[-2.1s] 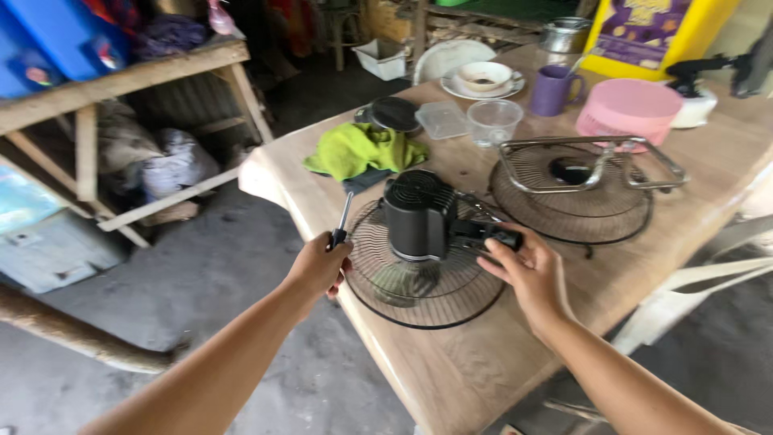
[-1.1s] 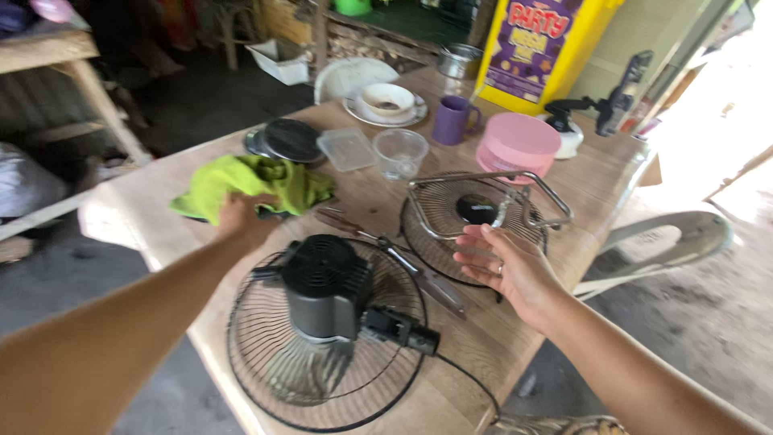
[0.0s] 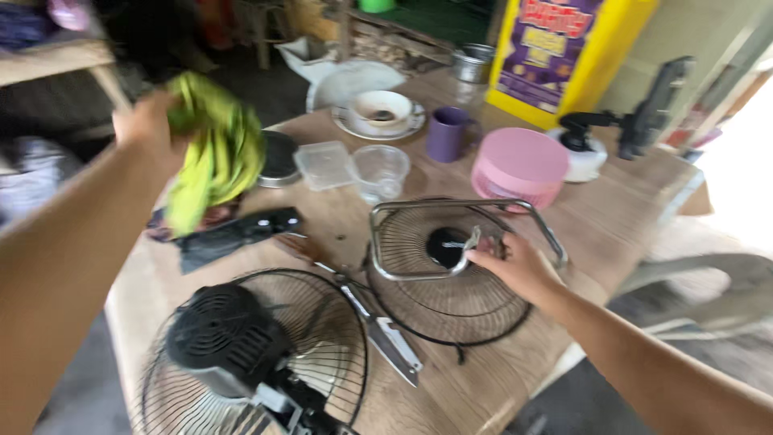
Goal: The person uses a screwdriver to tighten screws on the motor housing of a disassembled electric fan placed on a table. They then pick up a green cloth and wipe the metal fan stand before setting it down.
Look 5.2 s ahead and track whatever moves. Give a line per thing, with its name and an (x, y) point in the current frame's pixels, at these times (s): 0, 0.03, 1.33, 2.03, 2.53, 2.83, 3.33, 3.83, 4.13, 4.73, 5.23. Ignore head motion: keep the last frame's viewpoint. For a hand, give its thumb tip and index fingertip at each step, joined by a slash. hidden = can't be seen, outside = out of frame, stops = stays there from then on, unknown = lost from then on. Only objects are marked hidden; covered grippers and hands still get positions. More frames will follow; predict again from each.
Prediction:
green cloth: (215, 151) (211, 133) hidden hidden hidden hidden hidden outside hidden hidden outside
left hand: (158, 87)/(154, 89) (133, 64)/(142, 68) unknown

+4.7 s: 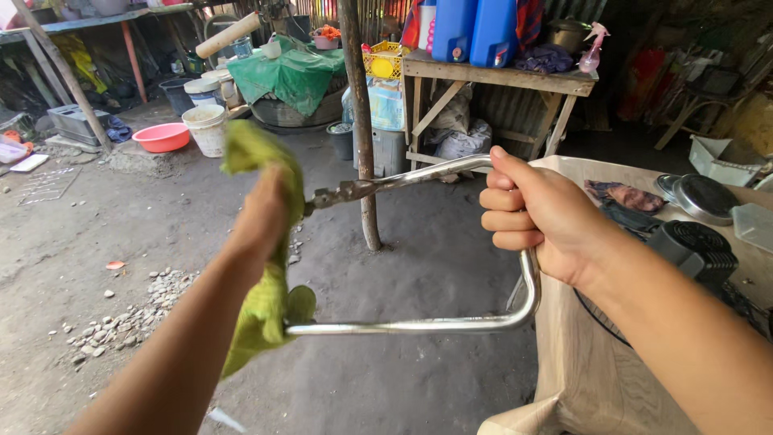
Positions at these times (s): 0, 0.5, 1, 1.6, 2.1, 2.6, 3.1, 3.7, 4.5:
green cloth: (266, 260) (329, 323) (341, 276) (316, 300) (371, 279) (351, 297) (354, 272) (340, 259) (308, 293)
chrome tubular fan stand: (405, 248) (393, 210) (417, 195) (426, 221) (435, 273) (425, 277) (444, 279) (436, 273) (465, 219)
left hand: (274, 171)/(285, 177) (251, 213)/(270, 230) (318, 191)/(351, 208) (289, 187)/(311, 202) (378, 225)/(364, 207) (285, 192)/(315, 196) (360, 220)/(369, 196) (213, 168)/(280, 151) (342, 181)/(340, 211)
right hand: (500, 155)/(517, 190) (527, 137)/(504, 159) (508, 172)/(491, 202) (507, 187)/(500, 210) (493, 215)/(494, 236) (484, 223)/(489, 244) (490, 229)/(502, 245) (497, 219)/(506, 243) (547, 188)/(533, 224)

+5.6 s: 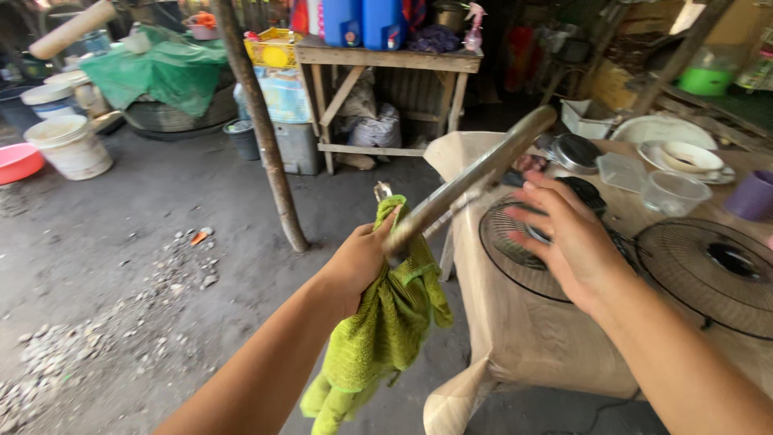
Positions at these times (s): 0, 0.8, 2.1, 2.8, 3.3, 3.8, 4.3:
green cloth: (380, 314) (425, 309) (487, 191) stops
chrome tubular fan stand: (459, 187) (664, 257) (648, 268) (633, 248) (633, 247) (661, 299) (665, 292)
left hand: (394, 216)/(409, 238) (452, 214)/(471, 234) (564, 198)/(564, 207) (609, 297)/(626, 306) (606, 277)/(611, 301) (630, 292)/(612, 328) (609, 243)/(598, 280)
right hand: (532, 188)/(523, 175) (733, 234)/(724, 220) (744, 213)/(724, 203) (684, 236)/(707, 233) (664, 262)/(652, 267) (630, 259)/(633, 252) (618, 243)/(620, 256)

